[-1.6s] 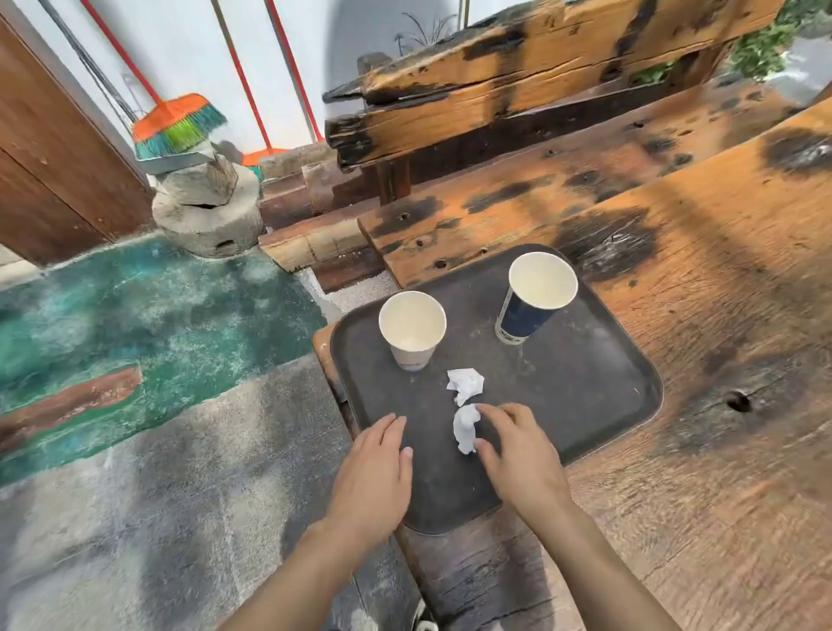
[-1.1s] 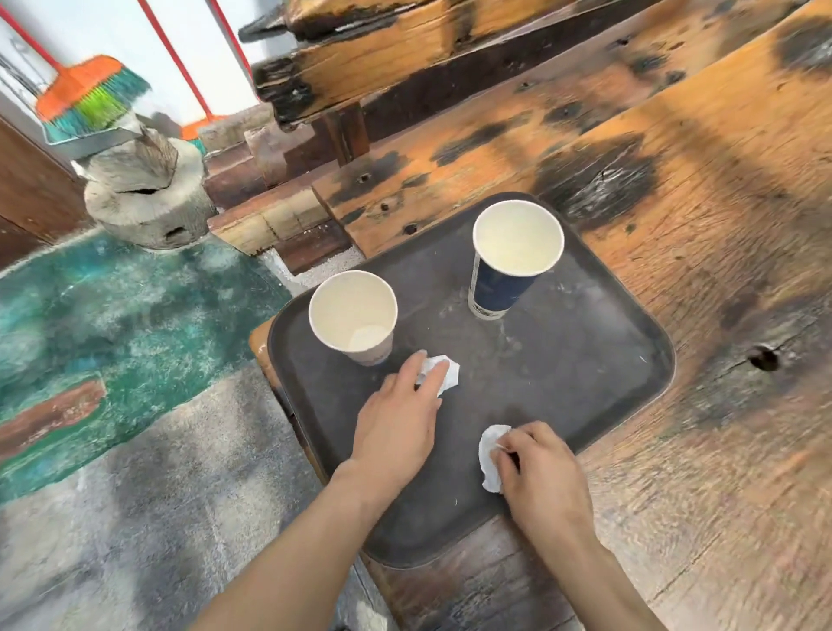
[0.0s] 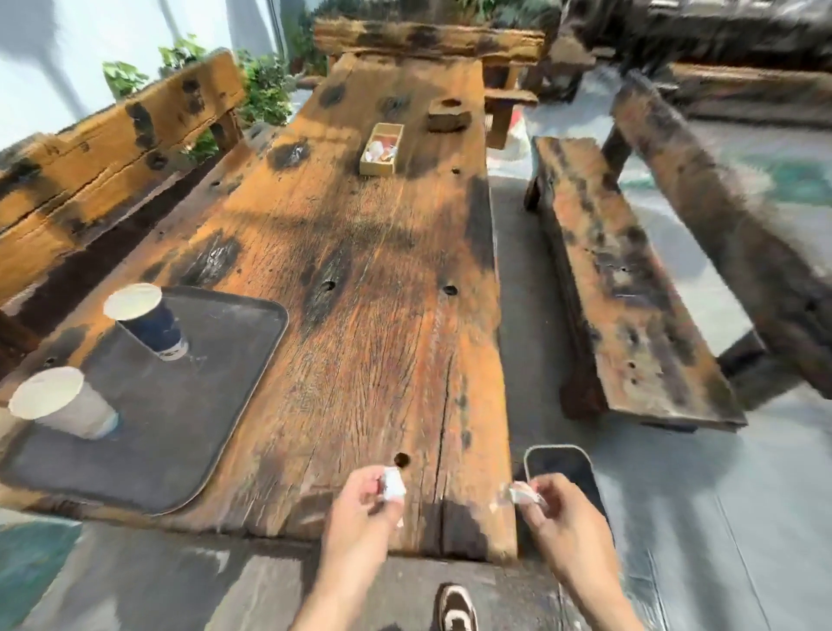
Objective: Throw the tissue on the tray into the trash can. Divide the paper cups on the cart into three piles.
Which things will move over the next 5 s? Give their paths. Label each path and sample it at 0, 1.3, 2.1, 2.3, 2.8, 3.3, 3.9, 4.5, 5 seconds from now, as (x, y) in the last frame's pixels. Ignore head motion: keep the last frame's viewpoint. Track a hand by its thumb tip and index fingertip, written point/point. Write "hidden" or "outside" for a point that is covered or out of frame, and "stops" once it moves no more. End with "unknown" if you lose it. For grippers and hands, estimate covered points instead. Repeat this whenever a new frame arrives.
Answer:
crumpled white tissue: (391, 485) (589, 507) hidden hidden hidden hidden hidden hidden hidden
crumpled white tissue: (524, 494) (618, 512) hidden hidden hidden hidden hidden hidden hidden
left hand: (398, 505)/(397, 474) (567, 496)/(570, 482) (577, 404)/(528, 376) (496, 542)/(380, 474) unknown
right hand: (517, 504)/(525, 504) (631, 507)/(625, 492) (689, 379)/(656, 331) (681, 413)/(613, 303) unknown

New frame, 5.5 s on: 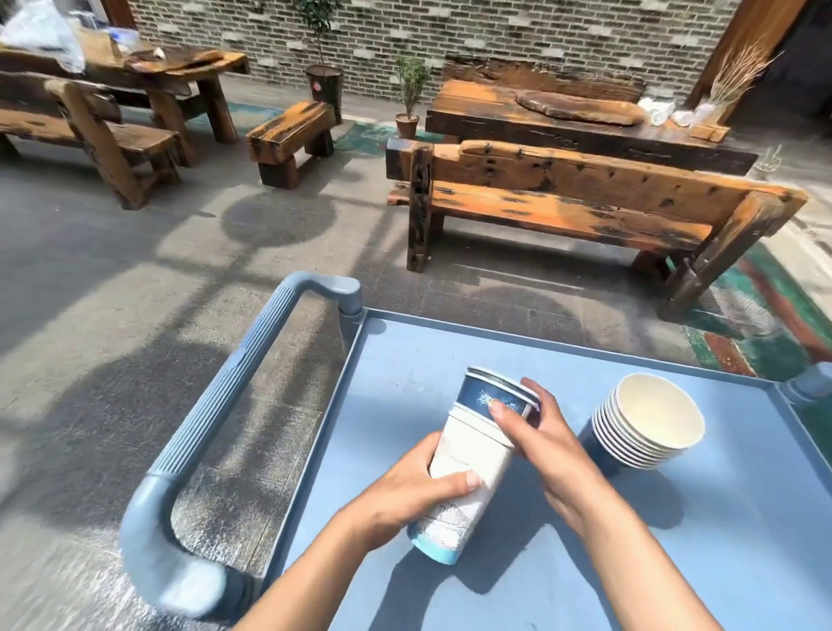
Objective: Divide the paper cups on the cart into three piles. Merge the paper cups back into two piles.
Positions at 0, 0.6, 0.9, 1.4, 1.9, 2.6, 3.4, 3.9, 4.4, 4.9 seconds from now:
nested white paper cups: (462, 484) (399, 492) (397, 443) (404, 403) (415, 412) (467, 424) stops
short stack of blue paper cups: (494, 397) (536, 412) (543, 437) (630, 454) stops
nested white paper cups: (657, 412) (657, 412) (657, 412) (657, 412) (657, 412) (696, 411) (630, 411) (631, 419) (644, 441) (593, 424)
tall stack of blue paper cups: (614, 444) (614, 444) (614, 444) (614, 444) (614, 444) (647, 521) (635, 565) (629, 571) (630, 581) (620, 593)
left hand: (480, 483)/(475, 441) (413, 491)/(381, 421) (416, 458)/(389, 410) (428, 439)/(390, 383) (437, 456)/(397, 392) (493, 394)/(466, 353) (637, 390)/(610, 375) (642, 439)/(616, 368) (648, 484)/(633, 391) (584, 408)/(576, 344)
right hand: (484, 408)/(511, 375) (512, 397)/(580, 348) (499, 437)/(564, 382) (512, 459)/(588, 400) (601, 486)/(683, 450) (674, 484)/(649, 453) (658, 534)/(614, 482) (651, 533)/(613, 475) (672, 490)/(616, 461) (633, 504)/(601, 477)

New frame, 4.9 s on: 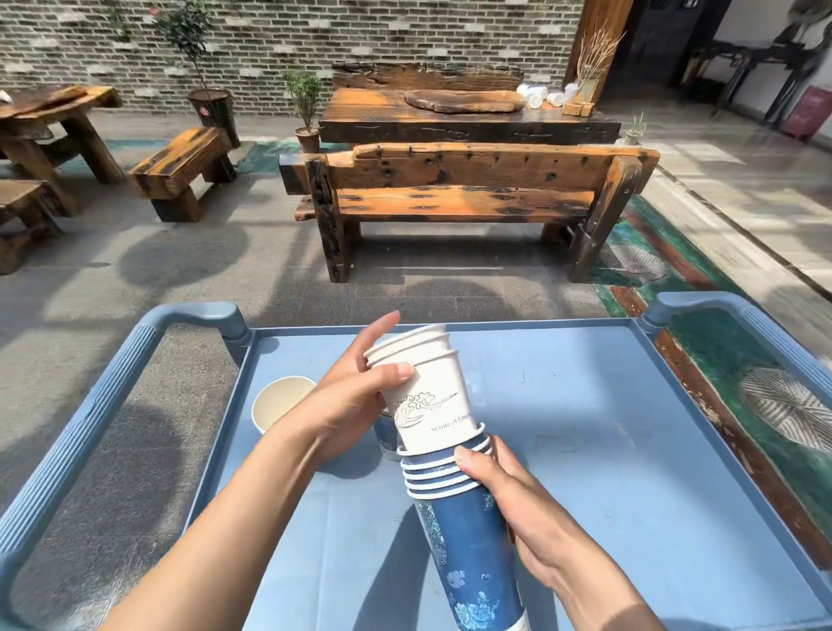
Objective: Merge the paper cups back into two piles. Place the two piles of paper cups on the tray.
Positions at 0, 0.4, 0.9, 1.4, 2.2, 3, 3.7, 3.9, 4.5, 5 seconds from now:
nested white paper cups: (281, 405) (281, 405) (281, 405) (281, 405) (254, 432) (294, 434) outside outside hidden hidden
short stack of blue paper cups: (387, 436) (387, 436) (387, 436) (387, 436) (364, 423) (420, 432) outside hidden hidden hidden
nested white paper cups: (426, 390) (281, 297) (274, 380) (277, 404) (272, 398) (303, 363) outside outside hidden hidden
tall stack of blue paper cups: (468, 536) (479, 526) (494, 473) (409, 317) (397, 379) (429, 345) outside hidden hidden hidden
left hand: (411, 378)/(409, 321) (243, 273)/(232, 232) (298, 407)/(247, 338) (303, 431)/(249, 370) (296, 431)/(253, 370) (314, 423)/(321, 409) (788, 622)/(793, 563) outside unknown
right hand: (452, 454)/(443, 437) (473, 470)/(462, 442) (525, 406)/(501, 378) (404, 303)/(458, 238) (380, 409)/(424, 350) (412, 422)/(428, 393) outside unknown

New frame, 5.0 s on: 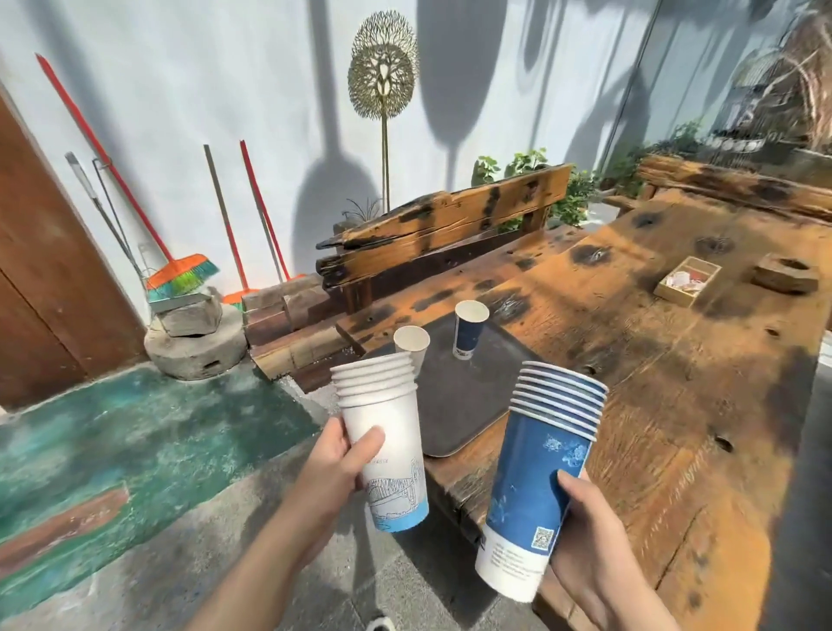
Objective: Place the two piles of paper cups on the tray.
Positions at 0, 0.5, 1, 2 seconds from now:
nested white paper cups: (389, 458) (410, 343) (410, 322) (409, 364)
short stack of blue paper cups: (533, 501) (510, 372) (518, 327) (467, 331)
nested white paper cups: (372, 372) (388, 283) (398, 292) (410, 339)
tall stack of blue paper cups: (559, 389) (523, 297) (536, 276) (475, 309)
left hand: (382, 432)/(380, 411) (403, 311)/(398, 305) (424, 309)/(390, 297) (430, 354)/(400, 338)
right hand: (548, 479)/(529, 441) (516, 328)/(504, 328) (522, 299)/(527, 292) (462, 332)/(477, 306)

